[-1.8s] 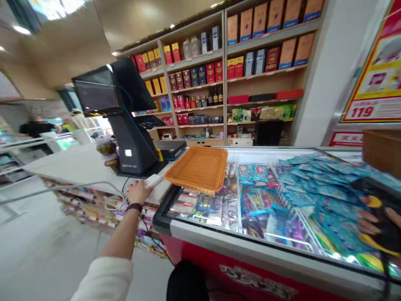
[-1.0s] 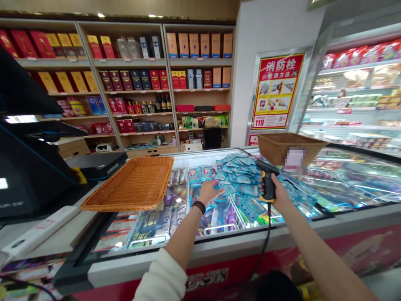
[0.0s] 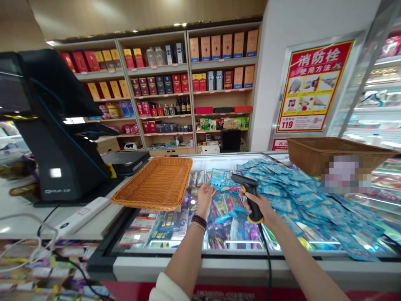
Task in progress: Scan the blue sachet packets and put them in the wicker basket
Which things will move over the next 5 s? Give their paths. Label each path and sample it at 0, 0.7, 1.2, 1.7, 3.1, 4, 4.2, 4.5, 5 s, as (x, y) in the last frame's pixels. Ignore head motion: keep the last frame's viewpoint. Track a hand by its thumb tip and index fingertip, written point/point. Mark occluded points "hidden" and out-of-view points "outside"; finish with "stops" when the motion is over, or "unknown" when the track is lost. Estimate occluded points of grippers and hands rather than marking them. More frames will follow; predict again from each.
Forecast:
black and yellow barcode scanner: (251, 194) (248, 195) (246, 196) (238, 195) (201, 179) (272, 179) (293, 184) (297, 195) (268, 197)
blue sachet packet: (217, 179) (217, 180) (217, 179) (215, 178) (154, 180) (156, 196) stops
blue sachet packet: hidden hidden hidden hidden hidden hidden hidden (255, 182) (231, 185)
left hand: (215, 182)/(211, 182) (216, 182)/(212, 183) (215, 182)/(211, 183) (213, 181)/(209, 182) (157, 183)/(159, 182) (229, 185)/(230, 181) (255, 186)/(253, 187) (267, 190)/(265, 192) (231, 189)/(227, 188)
right hand: (243, 192)/(243, 193) (245, 189)/(244, 201) (242, 189)/(240, 198) (235, 188)/(235, 199) (194, 168)/(198, 179) (267, 167)/(264, 175) (289, 174)/(285, 181) (292, 183)/(289, 191) (263, 186)/(264, 196)

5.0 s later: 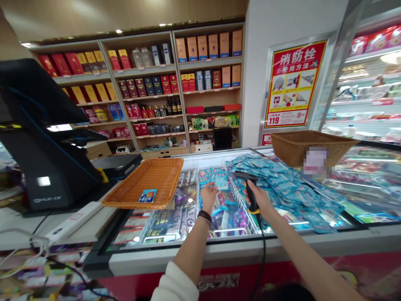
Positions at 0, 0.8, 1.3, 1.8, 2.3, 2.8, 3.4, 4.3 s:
black and yellow barcode scanner: (249, 188) (234, 192) (234, 192) (232, 192) (198, 179) (190, 182) (262, 178) (240, 192)
blue sachet packet: (219, 181) (207, 178) (207, 178) (206, 177) (153, 179) (146, 186) (137, 194) (137, 194)
left hand: (219, 184)/(216, 183) (206, 180)/(203, 180) (206, 179)/(203, 179) (205, 179)/(202, 179) (153, 182)/(152, 180) (143, 188)/(144, 179) (233, 186)/(232, 184) unknown
right hand: (244, 178)/(246, 187) (227, 187)/(231, 196) (228, 187)/(232, 197) (226, 187)/(231, 197) (190, 172)/(196, 181) (183, 174)/(188, 185) (257, 170)/(255, 176) (235, 182)/(237, 193)

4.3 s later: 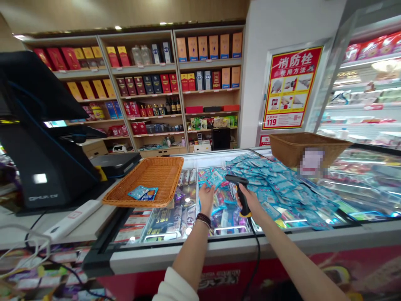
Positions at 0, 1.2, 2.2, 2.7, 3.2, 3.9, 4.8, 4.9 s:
black and yellow barcode scanner: (241, 191) (236, 189) (231, 188) (195, 180) (232, 176) (286, 171) (258, 177) (253, 178)
blue sachet packet: hidden (214, 178) (208, 178) (148, 178) (144, 181) (138, 185) stops
right hand: (236, 181)/(238, 191) (232, 180)/(233, 195) (226, 178)/(228, 192) (190, 170)/(193, 180) unknown

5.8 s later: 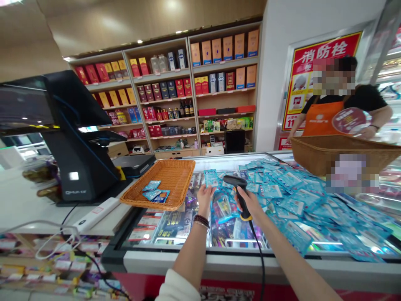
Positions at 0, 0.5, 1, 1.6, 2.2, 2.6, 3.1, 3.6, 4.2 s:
black and yellow barcode scanner: (239, 192) (239, 196) (238, 197) (215, 186) (203, 190) (246, 184) (256, 194) (243, 196) (237, 196)
blue sachet packet: (211, 178) (210, 178) (211, 178) (185, 173) (158, 187) stops
blue sachet packet: hidden hidden hidden hidden hidden hidden (227, 181) (218, 179) (217, 179)
left hand: (213, 183)/(210, 186) (213, 183)/(209, 186) (212, 182)/(211, 185) (186, 177)/(185, 181) (160, 189)/(155, 181) (213, 186)/(214, 181) (226, 186)/(221, 188) (215, 183)/(213, 185) (213, 183)/(211, 185)
right hand: (237, 186)/(236, 193) (236, 191)/(234, 197) (234, 192)/(233, 198) (211, 180)/(214, 189) (196, 183)/(200, 192) (241, 176)/(241, 184) (253, 185)/(251, 192) (241, 192)/(239, 197) (232, 195)/(235, 204)

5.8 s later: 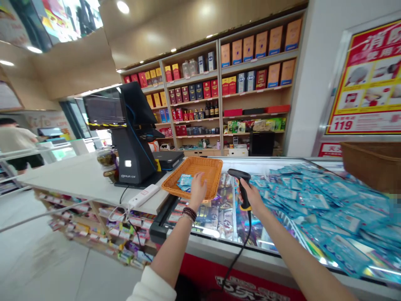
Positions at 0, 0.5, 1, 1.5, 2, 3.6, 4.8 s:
black and yellow barcode scanner: (242, 185) (314, 196) (307, 198) (271, 191) (265, 196) (219, 184) (302, 205)
blue sachet packet: hidden hidden (268, 183) (238, 179) (234, 180) (185, 177) (191, 180)
left hand: (207, 180)/(207, 174) (282, 190)/(272, 187) (272, 188)/(268, 188) (238, 182)/(233, 182) (233, 182)/(228, 181) (187, 179)/(185, 175) (277, 203)/(271, 199)
right hand: (238, 177)/(240, 187) (311, 187)/(305, 194) (308, 190)/(299, 196) (269, 187)/(268, 196) (261, 194)/(261, 202) (211, 178)/(217, 186) (298, 193)/(298, 203)

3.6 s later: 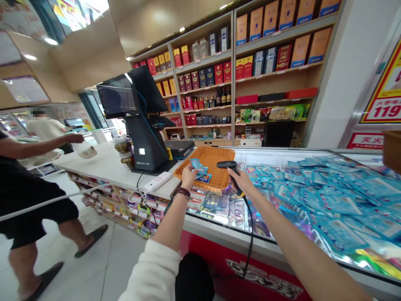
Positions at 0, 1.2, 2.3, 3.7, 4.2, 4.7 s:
black and yellow barcode scanner: (232, 174) (327, 200) (303, 197) (230, 175) (295, 179) (327, 197)
blue sachet packet: hidden hidden (262, 177) hidden (200, 169) (200, 169)
left hand: (199, 168)/(197, 164) (295, 196)/(288, 192) (258, 178)/(255, 175) unknown
right hand: (224, 168)/(230, 176) (324, 187)/(321, 198) (296, 196)/(302, 208) (224, 170)/(230, 180) (289, 171)/(287, 180) (321, 185)/(319, 196)

